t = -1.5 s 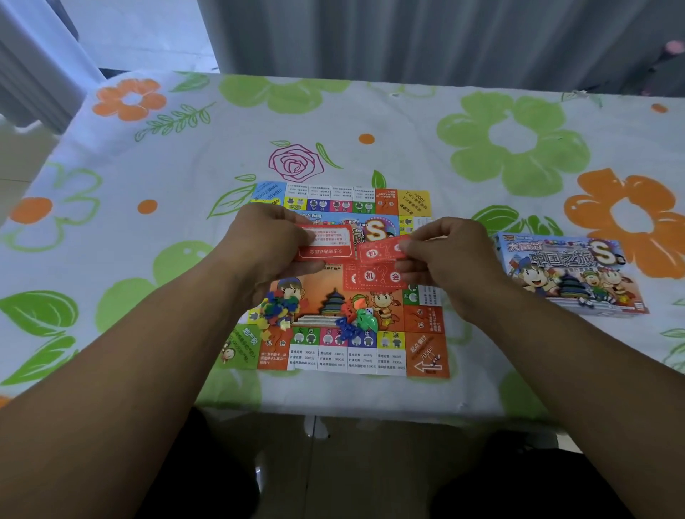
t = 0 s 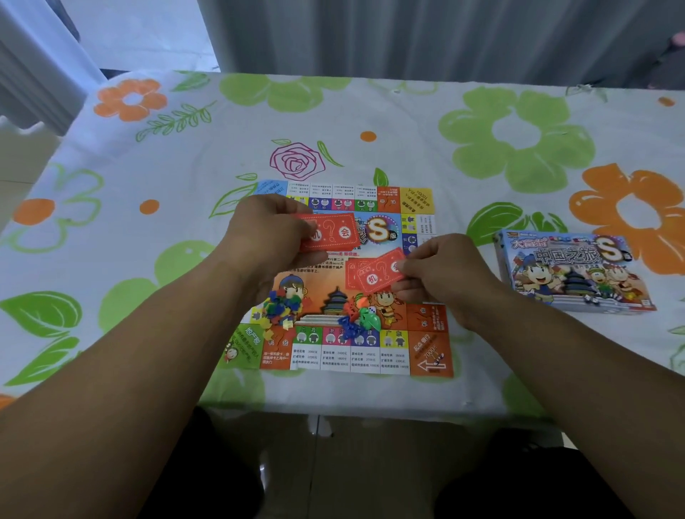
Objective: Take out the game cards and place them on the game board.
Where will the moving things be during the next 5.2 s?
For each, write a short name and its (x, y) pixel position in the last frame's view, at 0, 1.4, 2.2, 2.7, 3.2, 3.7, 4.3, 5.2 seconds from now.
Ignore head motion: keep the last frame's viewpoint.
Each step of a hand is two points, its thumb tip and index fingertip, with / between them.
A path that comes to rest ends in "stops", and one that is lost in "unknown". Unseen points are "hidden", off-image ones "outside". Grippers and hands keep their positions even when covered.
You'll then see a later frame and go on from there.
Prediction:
stack of red chance cards: (326, 231) (337, 254) (325, 247) (341, 260) (325, 241) (339, 243) (317, 238) (335, 251)
red chance card: hidden (354, 250) (388, 245) (376, 276) (376, 276) hidden hidden hidden
red chance card: hidden hidden (329, 244) (357, 243) (388, 235) (382, 270) hidden hidden
red chance card: hidden hidden hidden hidden (329, 239) (349, 241) (381, 267) (381, 275)
left hand: (308, 227)/(312, 223) (344, 229)/(337, 245) (307, 240)/(310, 234) (338, 237)/(330, 243) (312, 229)/(310, 232) (328, 243)/(326, 238) (301, 234)/(308, 224) (318, 248)/(329, 240)
right hand: (397, 265)/(406, 262) (364, 243)/(376, 251) (401, 243)/(407, 245) (367, 236)/(375, 243) (407, 235)/(403, 235) (407, 239)/(396, 239) (409, 252)/(401, 249) (399, 236)/(403, 238)

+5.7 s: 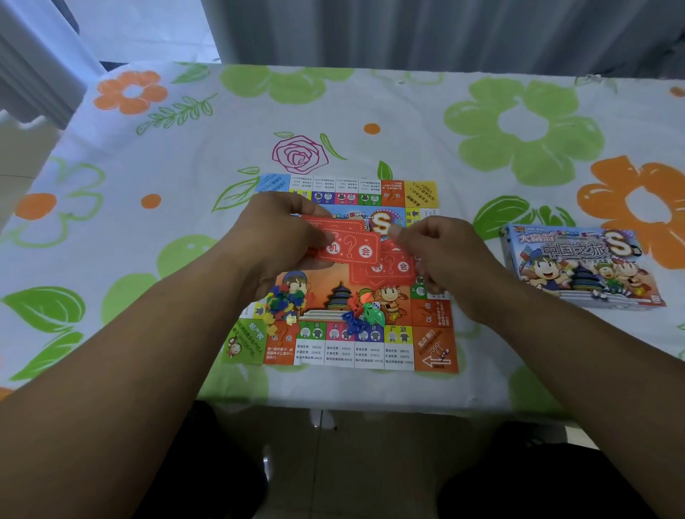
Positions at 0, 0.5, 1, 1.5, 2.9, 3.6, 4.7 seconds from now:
stack of red chance cards: (336, 238) (322, 233) (331, 229) (325, 226) (386, 266) stops
red chance card: (350, 247) (384, 240) (379, 271) hidden hidden hidden hidden
red chance card: hidden hidden (344, 246) (386, 261) hidden hidden hidden
left hand: (327, 242)/(328, 227) (301, 231)/(315, 218) (326, 241)/(326, 217) (312, 227)/(315, 216) (376, 272)/(378, 241) (372, 272)/(377, 236) (375, 274)/(381, 242)
right hand: (390, 227)/(401, 244) (398, 243)/(403, 253) (377, 234)/(386, 251) (397, 259)/(404, 263) (390, 286)/(376, 231) (399, 283)/(395, 239) (413, 262)/(398, 236)

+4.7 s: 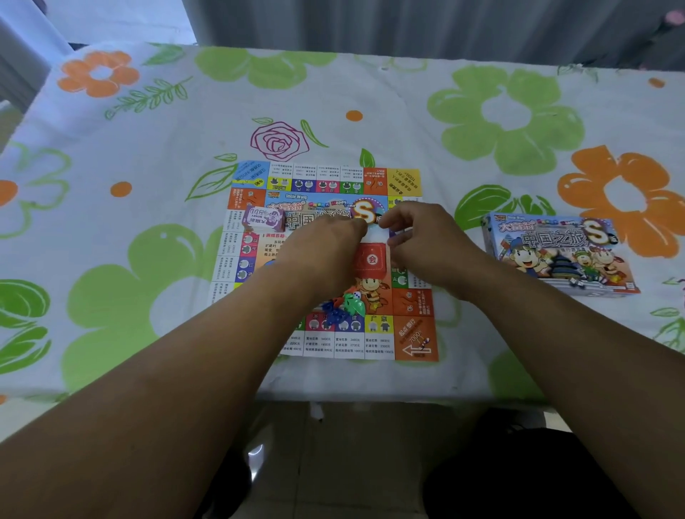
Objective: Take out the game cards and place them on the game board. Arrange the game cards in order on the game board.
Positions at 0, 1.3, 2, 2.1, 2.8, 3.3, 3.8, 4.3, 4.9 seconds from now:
stack of red chance cards: (368, 259) (364, 256) (364, 255) (364, 255) (360, 255) (353, 259) stops
left hand: (355, 263)/(362, 231) (346, 260)/(353, 220) (343, 258)/(353, 224) (344, 256)/(353, 226) (323, 248)/(343, 218) (319, 244)/(332, 207) (299, 231)/(317, 193) (225, 219)/(237, 187) (246, 235)/(244, 200)
right hand: (394, 251)/(379, 224) (387, 258)/(385, 222) (390, 235)/(387, 219) (390, 234)/(386, 219) (378, 269)/(370, 225) (378, 264)/(371, 216) (378, 254)/(373, 211) (323, 224)/(314, 201) (277, 227)/(276, 227)

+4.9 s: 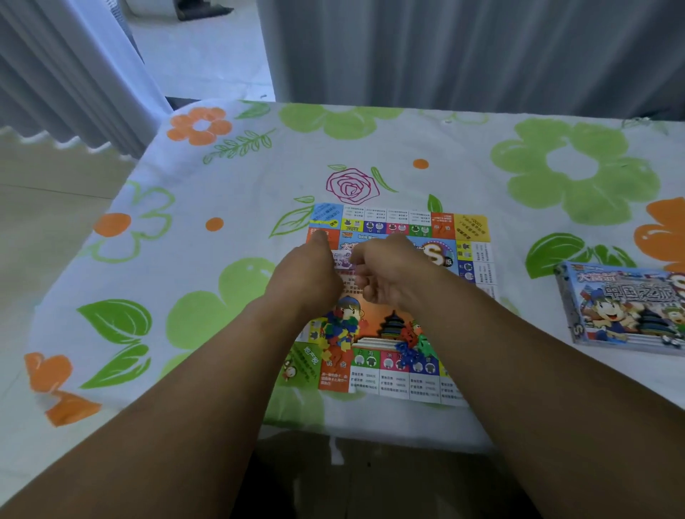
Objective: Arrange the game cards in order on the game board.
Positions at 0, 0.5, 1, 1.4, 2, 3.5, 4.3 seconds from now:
stack of small game cards: (342, 259) (341, 258) (339, 250) (331, 251) (312, 223) (317, 229) (335, 229)
left hand: (326, 271)/(324, 239) (328, 270)/(325, 241) (315, 249)/(316, 231) (318, 250)/(326, 245) (304, 228)/(316, 222) (316, 221)/(317, 230) (337, 229)/(334, 231)
right hand: (356, 266)/(353, 265) (351, 263)/(353, 255) (354, 251)/(358, 250) (343, 257)/(349, 255) (323, 225)/(333, 231) (320, 211)/(337, 225) (372, 208)/(389, 224)

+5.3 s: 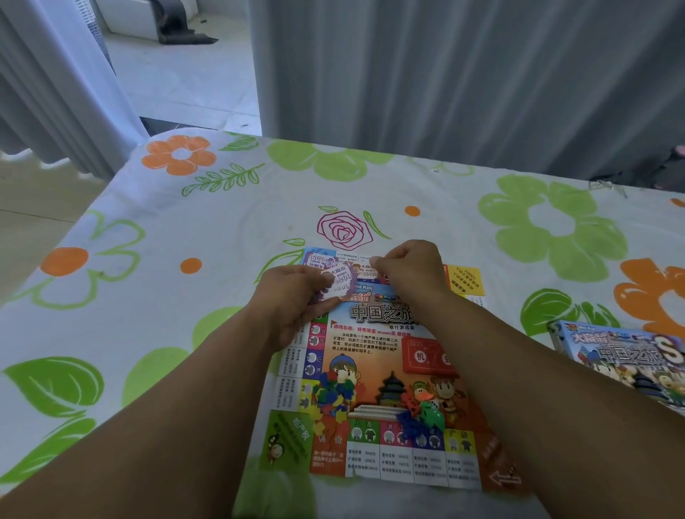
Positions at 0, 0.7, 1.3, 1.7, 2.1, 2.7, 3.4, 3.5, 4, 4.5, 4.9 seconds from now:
stack of small game cards: (336, 281) (301, 283) (300, 284) (292, 285) (298, 282) (297, 283) (342, 275) (351, 274) (363, 276) (369, 282) (383, 281)
small purple game card: (339, 278) (321, 258) hidden hidden hidden hidden hidden hidden hidden hidden hidden
small purple game card: hidden hidden (303, 279) (316, 262) hidden hidden hidden hidden hidden hidden hidden
small purple game card: hidden hidden hidden hidden (304, 273) (318, 261) stops
small blue game card: hidden hidden hidden hidden hidden (299, 282) (372, 254) (389, 258) (403, 271) stops
small pink game card: hidden hidden hidden hidden hidden hidden (343, 272) (353, 271) (364, 273) (373, 271) (441, 265)
left hand: (335, 280)/(332, 281) (298, 282)/(298, 285) (300, 272)/(298, 284) (292, 280)/(293, 283) (299, 274)/(298, 285) (296, 277)/(295, 282) (338, 273)/(337, 274) (346, 275)/(346, 275) (359, 281)/(357, 282) (371, 271)/(368, 278) (379, 283)/(380, 277)
right hand: (368, 254)/(381, 263) (331, 251)/(333, 263) (306, 258)/(322, 272) (321, 260)/(328, 269) (307, 243)/(326, 266) (324, 250)/(338, 271) (382, 245)/(391, 258) (400, 248)/(411, 261) (413, 264)/(426, 275) (381, 265)/(392, 278) (454, 263)/(456, 274)

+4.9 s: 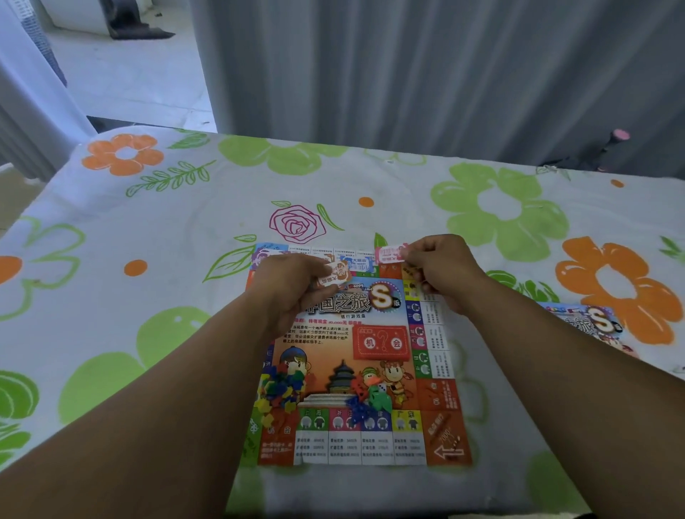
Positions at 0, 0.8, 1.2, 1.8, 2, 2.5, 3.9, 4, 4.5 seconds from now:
stack of small game cards: (333, 272) (343, 278) (326, 280) (280, 280) (284, 279) (286, 280) (214, 290) (222, 289) (274, 289)
small pink game card: (393, 254) (404, 267) (407, 267) stops
small brown game card: (335, 270) (345, 275) (334, 271) (315, 260) (315, 261) hidden hidden hidden hidden
small orange game card: hidden hidden hidden hidden (285, 278) (298, 258) (266, 284) (264, 289) hidden
left hand: (328, 274)/(330, 269) (339, 279)/(337, 276) (327, 275)/(325, 276) (281, 277)/(278, 276) (283, 277)/(280, 277) (287, 273)/(284, 274) (213, 291)/(218, 290) (221, 289)/(225, 290) (277, 278)/(275, 284)
right hand: (402, 251)/(405, 261) (413, 255)/(424, 267) (339, 260)/(352, 271) (326, 256)/(331, 267) (322, 257)/(333, 269) (306, 250)/(314, 261) (275, 285)/(289, 292) (273, 285)/(289, 292) (283, 274)/(296, 289)

